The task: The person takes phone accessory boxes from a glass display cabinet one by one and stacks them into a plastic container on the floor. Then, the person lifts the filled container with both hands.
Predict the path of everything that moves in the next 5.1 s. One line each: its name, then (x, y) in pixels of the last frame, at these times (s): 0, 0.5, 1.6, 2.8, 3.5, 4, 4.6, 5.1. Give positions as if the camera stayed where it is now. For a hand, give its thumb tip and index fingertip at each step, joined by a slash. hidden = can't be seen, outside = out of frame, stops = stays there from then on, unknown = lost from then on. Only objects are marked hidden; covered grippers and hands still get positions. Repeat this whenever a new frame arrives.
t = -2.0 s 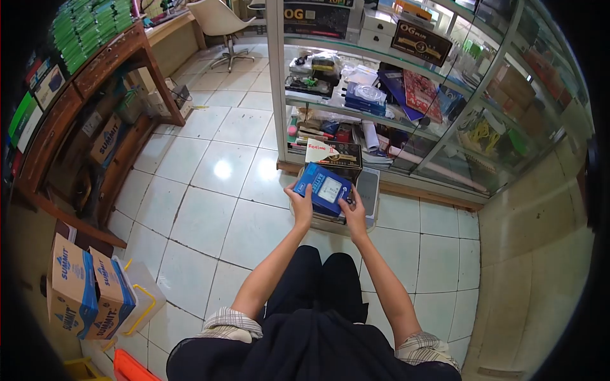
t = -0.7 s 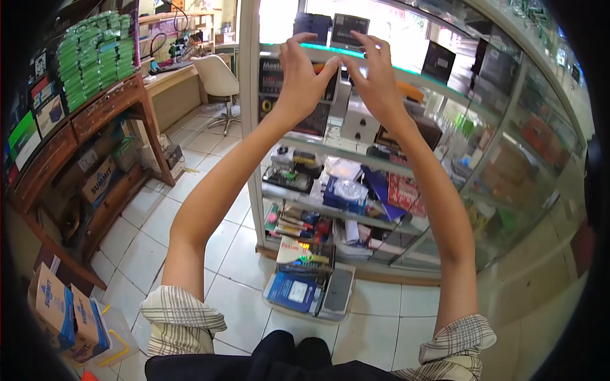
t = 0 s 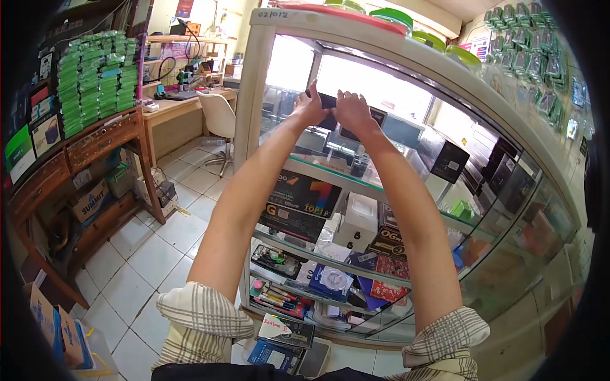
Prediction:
blue battery box: (325, 103) (323, 105) (278, 351) (271, 357) stops
blue battery box: hidden hidden hidden (322, 110) (322, 110) (321, 107) (333, 119) (307, 329)
left hand: (328, 112)/(309, 80) (323, 106)/(311, 89) (259, 345)/(255, 338) (289, 332)/(269, 309) (332, 112)/(302, 83) (325, 111)/(303, 84) (321, 99)/(305, 92) (290, 322)/(280, 293)
right hand: (331, 109)/(340, 94) (339, 108)/(338, 100) (305, 362)/(307, 352) (314, 336)/(332, 325) (329, 114)/(342, 91) (329, 119)/(334, 102) (359, 130)/(354, 117) (340, 344)/(343, 346)

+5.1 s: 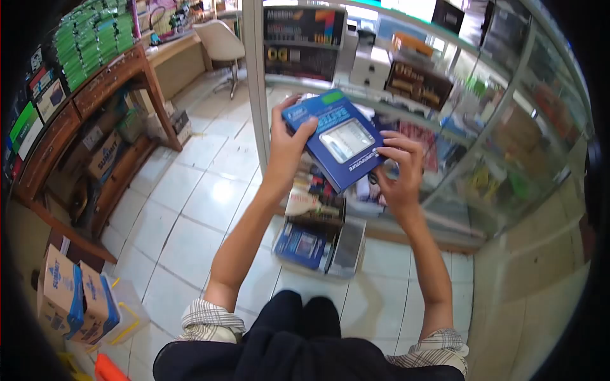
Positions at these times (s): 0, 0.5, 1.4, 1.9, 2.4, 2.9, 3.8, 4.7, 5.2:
blue battery box: (335, 139) (307, 241) (306, 243) (306, 243) (306, 243) (306, 243) (306, 243) hidden hidden
blue battery box: hidden hidden outside outside outside outside (308, 208) (306, 244) (306, 244)
left hand: (314, 118)/(299, 99) (292, 247)/(280, 237) (330, 27)/(320, 1) outside outside outside (288, 208)/(277, 193) (307, 129)/(287, 105) outside
right hand: (378, 162)/(381, 148) (314, 259)/(328, 239) (345, 16)/outside outside outside outside (345, 203)/(348, 198) (366, 147)/(377, 125) outside

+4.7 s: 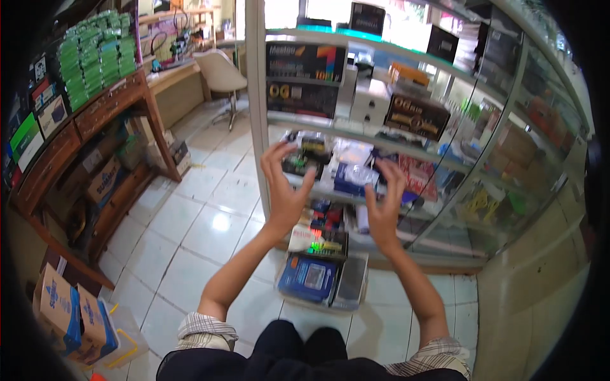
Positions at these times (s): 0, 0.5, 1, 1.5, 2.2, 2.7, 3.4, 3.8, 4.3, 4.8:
blue battery box: (314, 22) (315, 24) (315, 25) (321, 15) (345, 143) (313, 261) (309, 276) stops
left hand: (312, 171)/(292, 147) (323, 4)/outside (308, 24)/(297, 22) (314, 2)/(302, 9) (289, 102)/(280, 87) (305, 269)/(285, 243) (312, 255)/(274, 224) (348, 37)/(307, 7) (316, 26)/(299, 15) (323, 32)/(303, 17)
right hand: (370, 186)/(380, 164) (317, 10)/(333, 0) (318, 28)/(327, 25) (327, 7)/(337, 14) (394, 150)/(402, 158) (339, 261)/(344, 249) (341, 241)/(355, 219) (359, 23)/(375, 4) (320, 20)/(341, 12) (319, 30)/(319, 27)

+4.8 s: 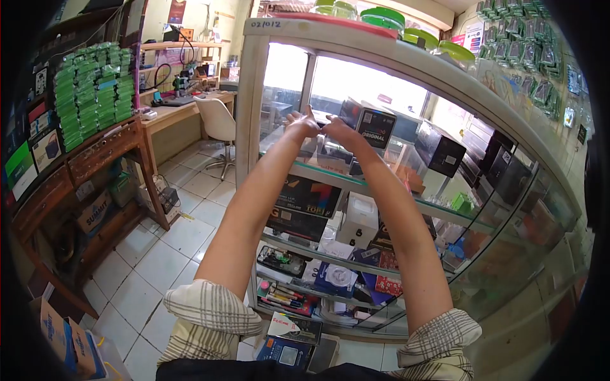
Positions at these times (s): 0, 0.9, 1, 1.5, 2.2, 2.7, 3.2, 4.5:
blue battery box: (321, 126) (345, 220) (325, 283) (292, 353) (286, 353) (284, 356) (284, 363) (284, 363)
black box labeled Oppo: (372, 126) (372, 126) (372, 126) (372, 126) (372, 126) (372, 126) (372, 126) (378, 146)
left hand: (324, 132)/(306, 107) (333, 210)/(322, 192) (313, 261)/(301, 236) (271, 344)/(271, 331) (265, 342)/(258, 330) (272, 340)/(255, 324) (374, 189)/(347, 155) (353, 105)/(339, 107)
right hand: (320, 132)/(320, 123) (362, 216)/(359, 201) (363, 268)/(363, 259) (315, 361)/(312, 358) (312, 357)/(318, 347) (304, 352)/(321, 342) (406, 196)/(430, 173) (377, 157)/(411, 129)

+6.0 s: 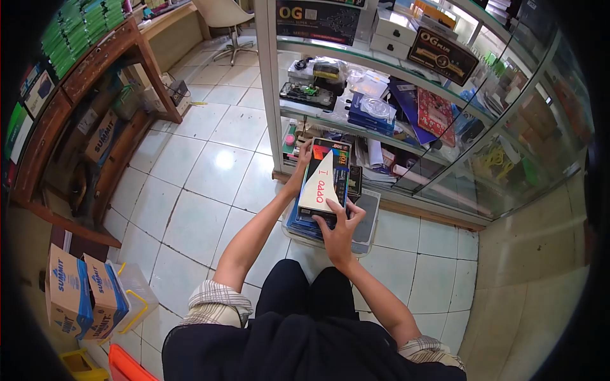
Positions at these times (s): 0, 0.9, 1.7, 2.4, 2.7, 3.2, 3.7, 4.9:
black box labeled Samsung: outside outside outside outside outside (510, 6) (375, 149) (336, 163)
left hand: (309, 151)/(316, 141) outside outside outside outside unknown
right hand: (317, 218)/(330, 199) (460, 9)/outside outside outside outside unknown

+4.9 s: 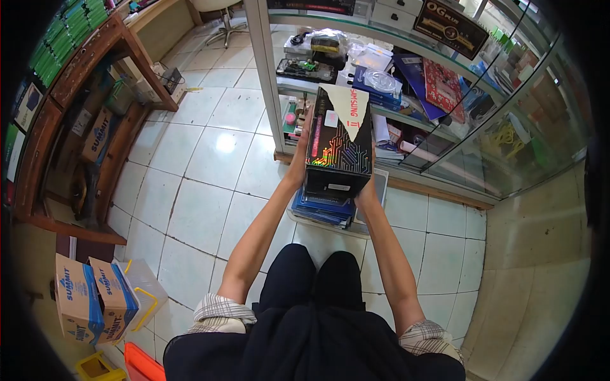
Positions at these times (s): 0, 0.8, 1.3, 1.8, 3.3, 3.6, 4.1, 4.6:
blue battery box: (322, 205) (322, 205) (322, 205) (322, 205) (372, 254) (385, 263) (394, 258) (397, 262)
black box labeled Oppo: (332, 195) (332, 195) (332, 195) (332, 195) (385, 250) (401, 261) (413, 261) (415, 266)
black box labeled Samsung: (340, 141) (348, 142) (355, 139) (355, 139) (409, 200) (428, 215) (446, 220) (451, 227)
clear plastic container: (338, 210) (338, 210) (338, 210) (338, 210) (377, 242) (388, 251) (393, 257) (396, 261)
right hand: (381, 152)/(356, 143) (385, 150)/(375, 139) (433, 216)/(436, 204) (394, 213)/(400, 208) (414, 255)/(424, 245) (425, 266)/(436, 258) (423, 272)/(435, 264) (426, 282)/(433, 275)

